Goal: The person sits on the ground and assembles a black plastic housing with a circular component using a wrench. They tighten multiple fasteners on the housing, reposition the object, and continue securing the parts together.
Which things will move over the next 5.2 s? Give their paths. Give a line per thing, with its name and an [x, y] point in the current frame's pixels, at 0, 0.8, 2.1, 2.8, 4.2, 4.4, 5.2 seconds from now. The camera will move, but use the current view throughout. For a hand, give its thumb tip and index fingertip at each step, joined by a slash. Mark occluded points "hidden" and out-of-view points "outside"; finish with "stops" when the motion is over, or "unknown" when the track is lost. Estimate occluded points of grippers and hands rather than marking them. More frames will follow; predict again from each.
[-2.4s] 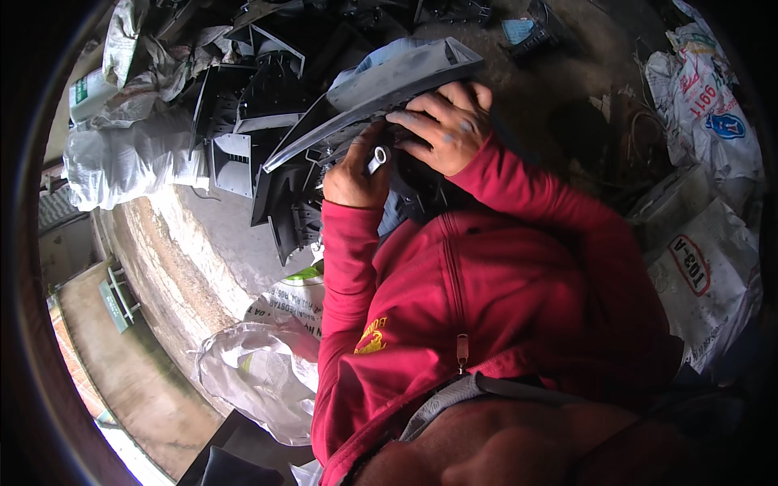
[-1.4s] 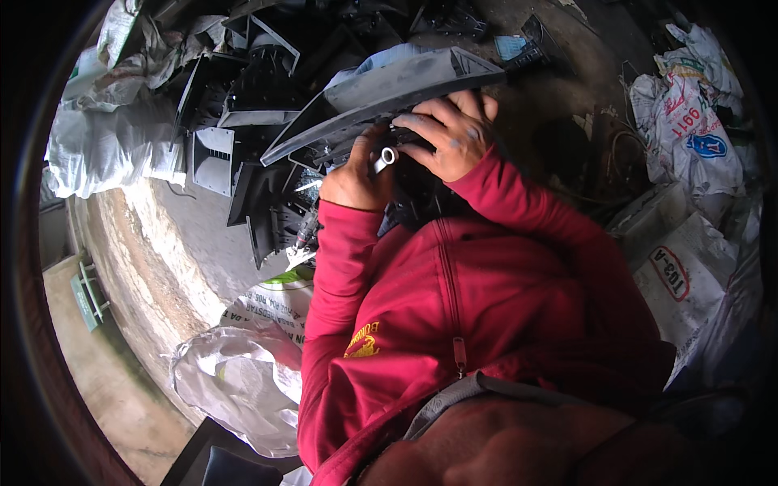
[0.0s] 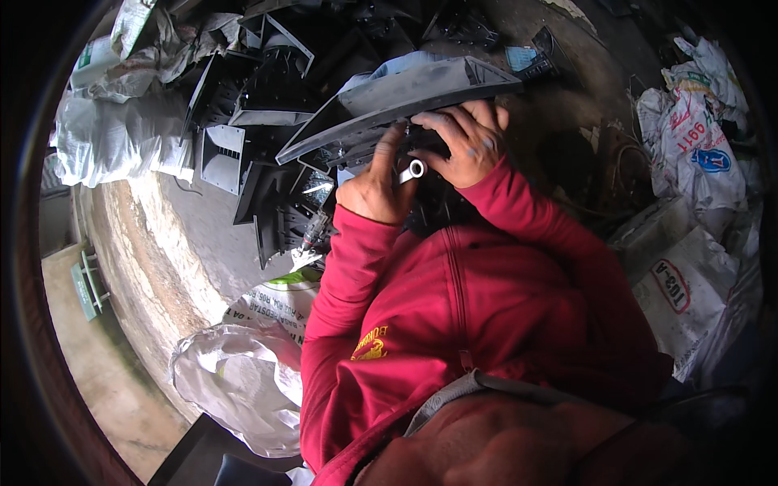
silver wrench: [405, 176] [398, 169] [349, 180] [314, 178] [334, 182] [336, 155] [382, 154]
left hand: [407, 167]/[399, 132] [388, 168]/[398, 134] [376, 164]/[377, 150] [339, 148]/[347, 141] [367, 145]/[367, 145] [362, 154]/[365, 147] [384, 157]/[388, 127]

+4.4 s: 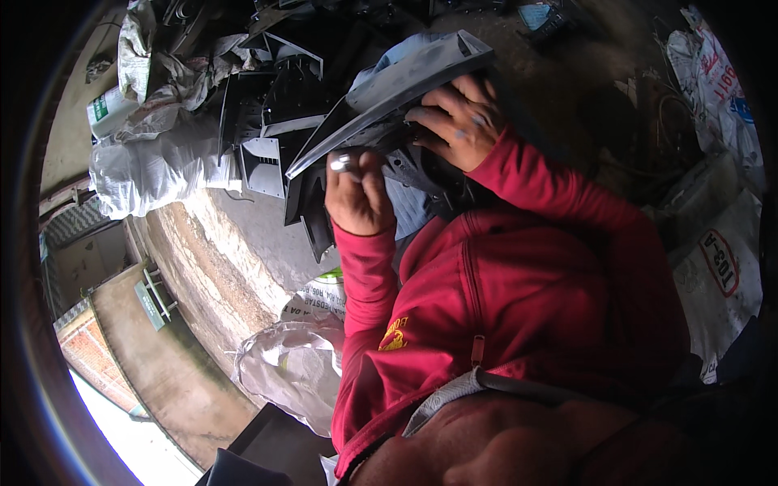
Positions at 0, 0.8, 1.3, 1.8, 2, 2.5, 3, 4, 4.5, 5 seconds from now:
silver wrench: [348, 165] [396, 153] [390, 163] [401, 163] [383, 160] [396, 162] [329, 207] [355, 166] [363, 175] [329, 189]
left hand: [372, 159]/[374, 151] [398, 156]/[395, 126] [390, 158]/[386, 126] [399, 159]/[391, 127] [387, 160]/[382, 128] [402, 161]/[382, 126] [352, 172]/[349, 162] [383, 130]/[387, 132] [388, 135]/[380, 135] [349, 147]/[365, 142]
right hand: [426, 140]/[414, 117] [423, 138]/[414, 114] [425, 140]/[415, 117] [424, 142]/[415, 113] [427, 143]/[416, 121] [428, 153]/[417, 123] [431, 155]/[414, 126] [420, 141]/[414, 111] stops

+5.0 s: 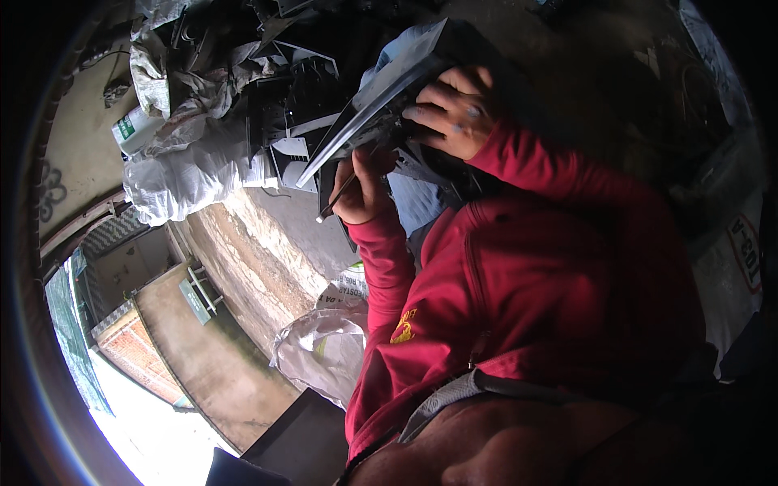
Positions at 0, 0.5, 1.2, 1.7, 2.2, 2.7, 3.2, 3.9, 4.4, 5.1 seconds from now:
silver wrench: [343, 190] [342, 172] [357, 158] [337, 186] [362, 162] [353, 177] [342, 172] [343, 181] [383, 160] [339, 189]
left hand: [356, 150]/[373, 142] [360, 137]/[380, 134] [385, 126]/[381, 114] [327, 163]/[352, 150] [388, 130]/[381, 130] [377, 138]/[371, 133] [375, 133]/[381, 134] [338, 156]/[370, 146] [394, 137]/[395, 123] [341, 157]/[363, 147]

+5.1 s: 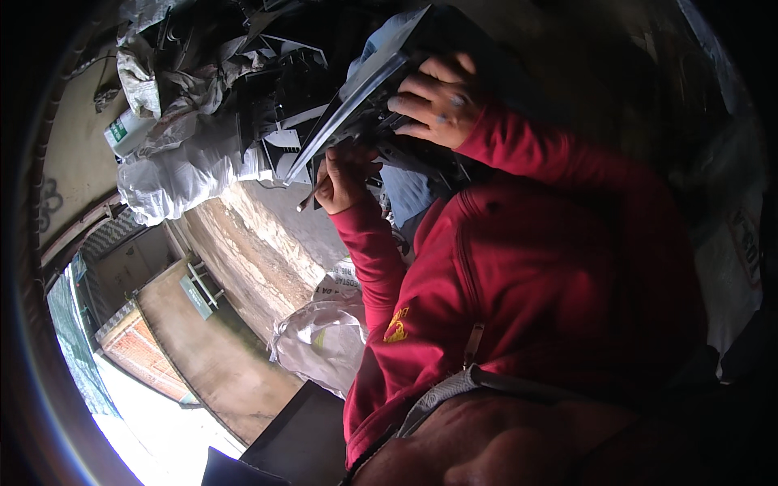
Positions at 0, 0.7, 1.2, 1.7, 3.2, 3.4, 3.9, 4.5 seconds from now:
silver wrench: [326, 181] [324, 184] [369, 142] [347, 166] [364, 164] [335, 170] [369, 157] [347, 167]
left hand: [327, 149]/[349, 137] [326, 151]/[348, 136] [371, 122]/[373, 118] [367, 127]/[361, 125] [378, 123]/[373, 119] [356, 129]/[364, 123] [377, 122]/[368, 119] [359, 128]/[363, 125]
right hand: [407, 130]/[394, 105] [406, 128]/[393, 106] [408, 130]/[392, 105] [402, 125]/[391, 106] [403, 125]/[386, 110] [402, 123]/[390, 105] [405, 127]/[377, 106] [399, 126]/[376, 102]

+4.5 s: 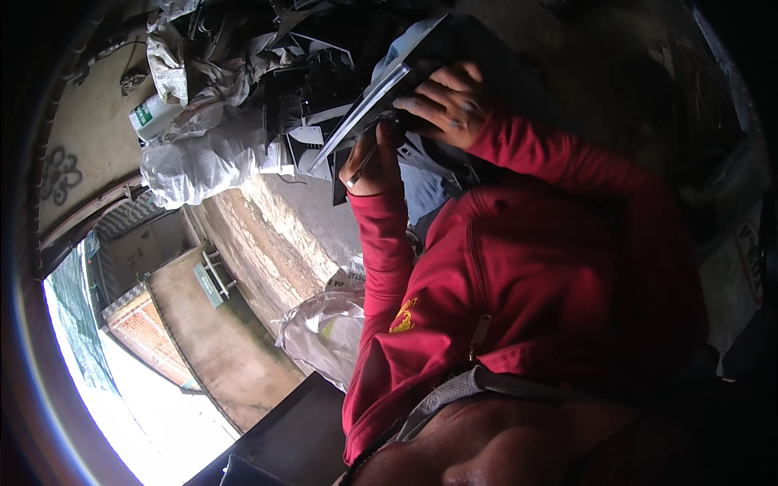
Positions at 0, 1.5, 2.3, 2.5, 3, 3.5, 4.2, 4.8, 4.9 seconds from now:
silver wrench: [366, 162] [359, 159] [364, 157] [350, 168] [420, 133] [363, 164] [389, 159] [397, 167] [400, 148]
left hand: [379, 125]/[383, 123] [358, 141]/[382, 126] [395, 127]/[396, 119] [360, 138]/[382, 128] [411, 119]/[405, 113] [373, 135]/[388, 126] [399, 125]/[399, 117] stops
right hand: [417, 126]/[396, 102] [421, 127]/[407, 106] [427, 125]/[412, 103] [426, 126]/[412, 107] [430, 123]/[412, 99] [428, 126]/[415, 106] [427, 122]/[405, 99] [425, 115]/[426, 29] [428, 112]/[428, 24]

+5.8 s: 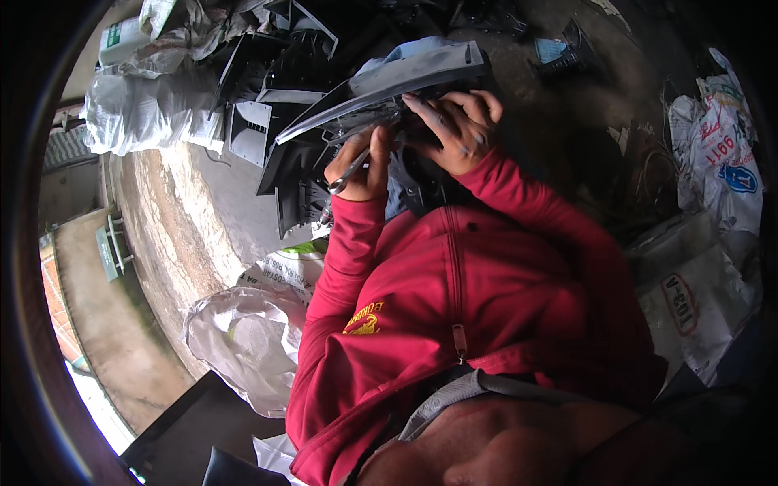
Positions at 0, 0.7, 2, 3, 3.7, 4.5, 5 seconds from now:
silver wrench: [355, 166] [339, 152] [404, 121] [345, 140] [396, 127] [417, 135] [406, 137]
left hand: [382, 132]/[383, 127] [356, 127]/[375, 121] [402, 118]/[402, 110] [371, 121]/[386, 121] [402, 121]/[398, 112] [411, 117]/[397, 119] [403, 119]/[395, 112]

